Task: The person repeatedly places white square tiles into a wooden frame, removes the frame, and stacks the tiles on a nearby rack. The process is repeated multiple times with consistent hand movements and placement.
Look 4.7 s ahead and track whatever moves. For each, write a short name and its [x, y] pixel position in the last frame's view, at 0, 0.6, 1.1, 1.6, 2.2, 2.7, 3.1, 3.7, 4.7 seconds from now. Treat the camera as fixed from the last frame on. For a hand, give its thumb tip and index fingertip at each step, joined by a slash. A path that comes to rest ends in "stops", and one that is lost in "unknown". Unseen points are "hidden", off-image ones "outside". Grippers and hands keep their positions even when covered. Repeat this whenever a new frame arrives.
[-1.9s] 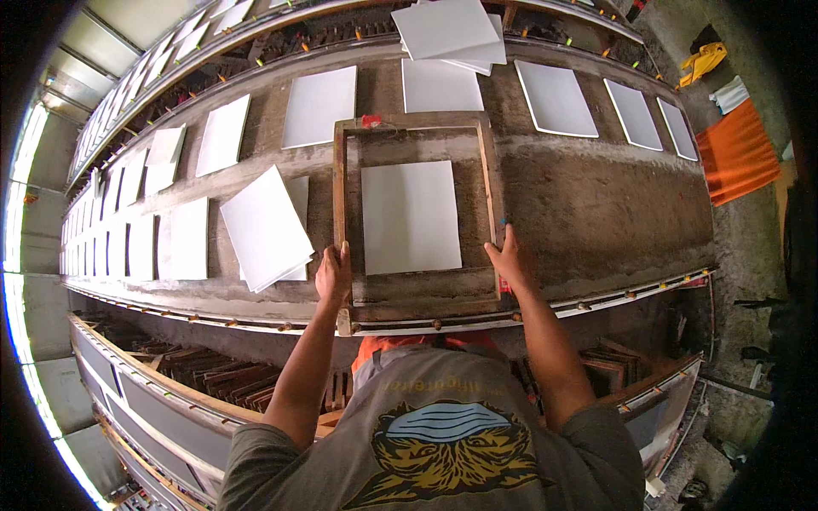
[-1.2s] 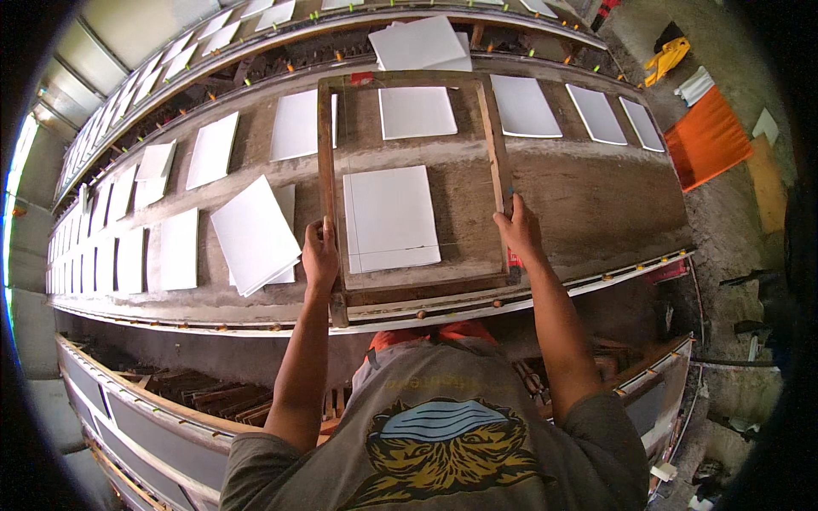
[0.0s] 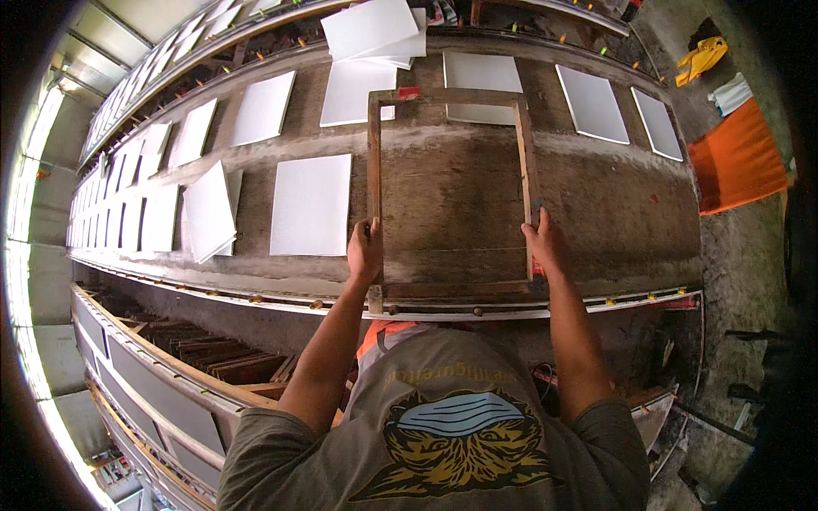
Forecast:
white square tile: [208, 211] [208, 211] [208, 211] [208, 211] [208, 211] [208, 211] [208, 211] [218, 192] [430, 175]
left hand: [378, 222]/[371, 223] [380, 230]/[376, 230] [383, 229]/[378, 229] [384, 230]/[378, 230] [383, 230]/[375, 224] [300, 227]/[293, 223] [225, 244]/[211, 248] [218, 233]/[213, 237] [375, 166]/[377, 189]
right hand: [524, 223]/[543, 206] [526, 230]/[545, 214] [526, 233]/[547, 215] [527, 234]/[546, 221] [527, 222]/[554, 212] [371, 216]/[383, 191] [257, 236]/[268, 220] [260, 180]/[268, 176] [466, 170]/[506, 149]

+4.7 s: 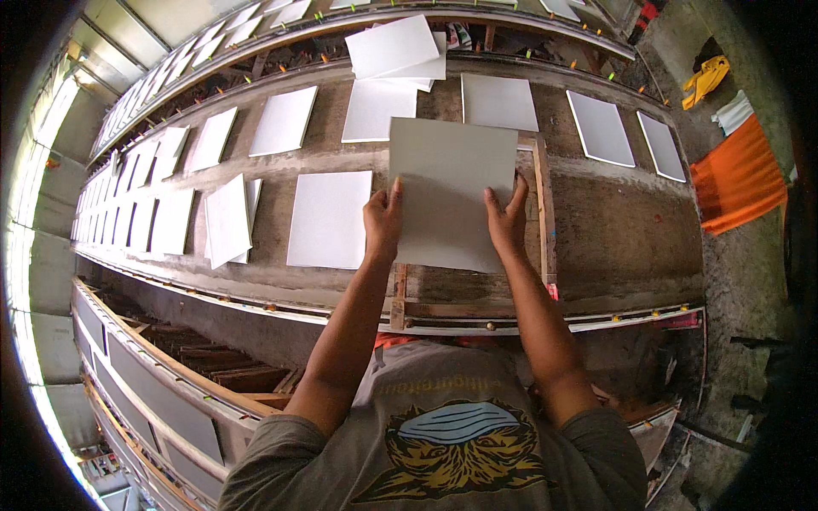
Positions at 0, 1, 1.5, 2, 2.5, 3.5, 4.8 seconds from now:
white square tile: [451, 194] [471, 222] stops
left hand: [398, 183]/[398, 206] [429, 247]/[410, 208] unknown
right hand: [484, 191]/[521, 172] [499, 211]/[517, 199] [496, 215]/[517, 202] [495, 219]/[515, 204] [493, 220]/[510, 202] [484, 186]/[502, 167] [476, 240]/[492, 212]

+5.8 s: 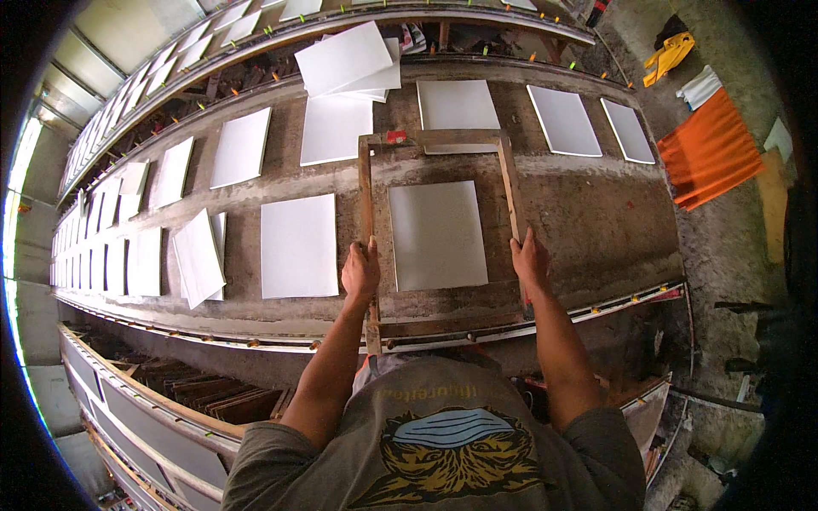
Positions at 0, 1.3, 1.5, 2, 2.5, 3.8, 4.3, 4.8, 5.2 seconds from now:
wooden frame with red tape: [444, 233] [556, 218] [558, 216] [563, 228] [562, 230] [565, 217] stops
left hand: [374, 243]/[363, 254] [499, 228]/[485, 236] [501, 229]/[486, 235] [513, 239]/[498, 243] [505, 239]/[492, 240] [447, 163]/[424, 142] [461, 168]/[436, 145] [463, 175]/[438, 145] [456, 181]/[427, 150]
right hand: [512, 239]/[532, 225] [598, 225]/[609, 214] [599, 224]/[610, 214] [601, 235]/[612, 224] [600, 235]/[609, 225] [472, 164]/[478, 138] [440, 104]/[454, 89] [417, 105]/[419, 88] [443, 156]/[445, 135]

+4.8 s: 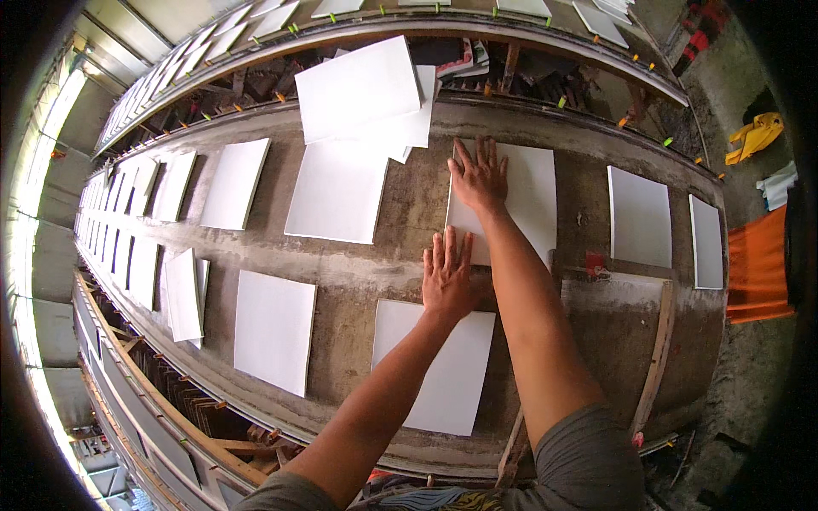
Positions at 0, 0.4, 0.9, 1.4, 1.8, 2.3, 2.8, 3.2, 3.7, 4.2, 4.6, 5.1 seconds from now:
white square tile: [183, 295] [183, 295] [183, 295] [192, 298] [173, 295] [282, 300] [537, 438] [615, 394] [590, 360] [578, 358] stops
left hand: [490, 280]/[467, 233] [477, 291]/[449, 237] [261, 324]/[250, 317] [198, 329]/[188, 329] [186, 330]/[197, 326] [227, 332]/[191, 302] [469, 424]/[474, 400] [562, 389]/[550, 351] [518, 369]/[502, 348] stops
right hand: [452, 163]/[460, 138] [471, 245]/[481, 215] [303, 324]/[312, 302] [225, 321]/[236, 317] [220, 301]/[227, 294] [353, 316]/[379, 281] [619, 390]/[664, 347] [644, 369]/[663, 345] [611, 345]/[623, 327] [599, 342]/[610, 326] stops

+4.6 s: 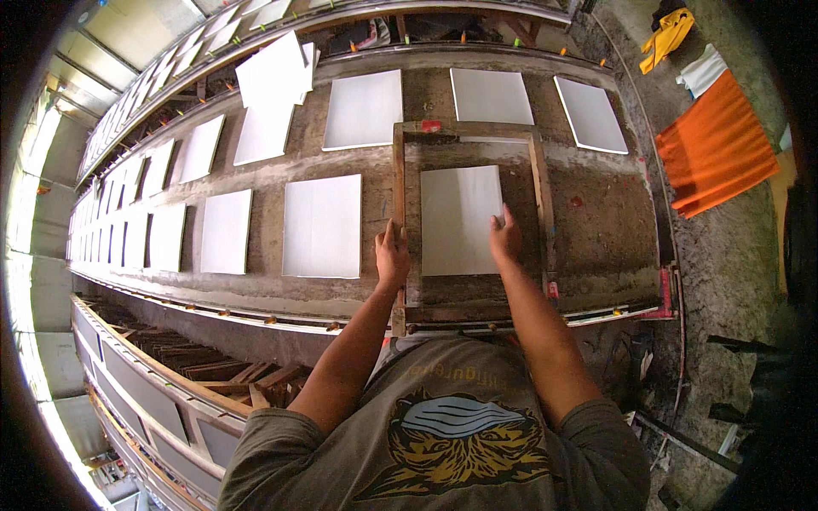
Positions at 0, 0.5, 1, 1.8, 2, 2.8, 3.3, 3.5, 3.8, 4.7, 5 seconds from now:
wooden frame with red tape: [472, 224] [472, 224] [472, 224] [472, 224] [472, 224] [472, 224] [472, 224] [472, 224] [472, 224] [482, 184] [534, 175]
left hand: [403, 232]/[391, 220] [403, 232]/[390, 219] [401, 237]/[389, 222] [464, 234]/[454, 208] [463, 242]/[455, 214] [466, 241]/[454, 215] [464, 238]/[458, 211] [462, 237]/[448, 211] [405, 235]/[380, 224] [387, 214]/[386, 225] [441, 200]/[433, 206]
right hand: [491, 216]/[504, 203] [488, 218]/[503, 204] [488, 220]/[501, 205] [481, 224]/[488, 200] [472, 214]/[483, 188] [465, 204]/[476, 176] [470, 218]/[481, 190] [473, 219]/[484, 188] [523, 226]/[546, 204] [552, 210]/[574, 191] [598, 202]/[618, 185]

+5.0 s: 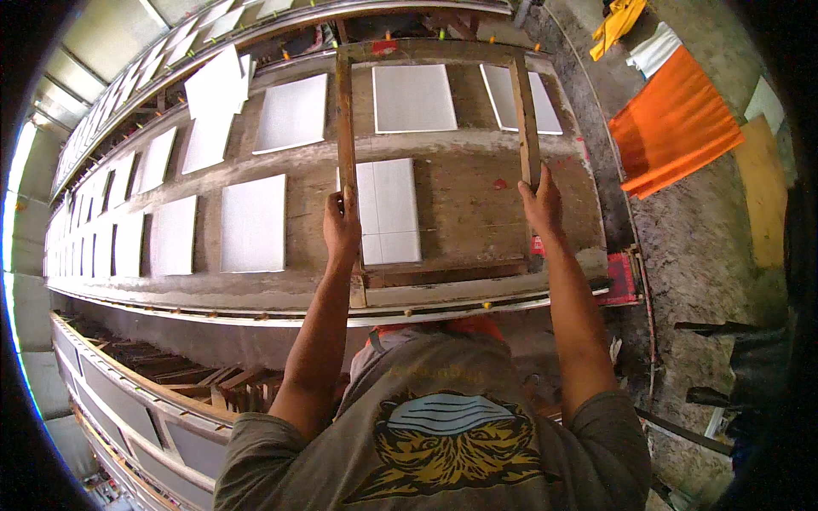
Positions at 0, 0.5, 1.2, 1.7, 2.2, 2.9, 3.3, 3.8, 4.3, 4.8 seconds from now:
wooden frame with red tape: [441, 160] [504, 180] [513, 199] [511, 203] [511, 203] [514, 206] [513, 205] [520, 201] stops
left hand: [348, 192]/[346, 199] [427, 204]/[420, 213] [447, 224]/[440, 231] [446, 228]/[439, 230] [441, 234]/[432, 232] [448, 229]/[437, 231] [448, 233]/[436, 231] [470, 218]/[449, 211] [584, 223]/[573, 216] [619, 207]/[610, 208]
right hand: [520, 182]/[543, 163] [562, 199]/[577, 182] [564, 218]/[578, 200] [560, 219]/[574, 201] [557, 221]/[571, 203] [557, 221]/[572, 202] [556, 221]/[571, 202] [563, 229]/[574, 216] [587, 223]/[583, 213] [624, 204]/[622, 195]

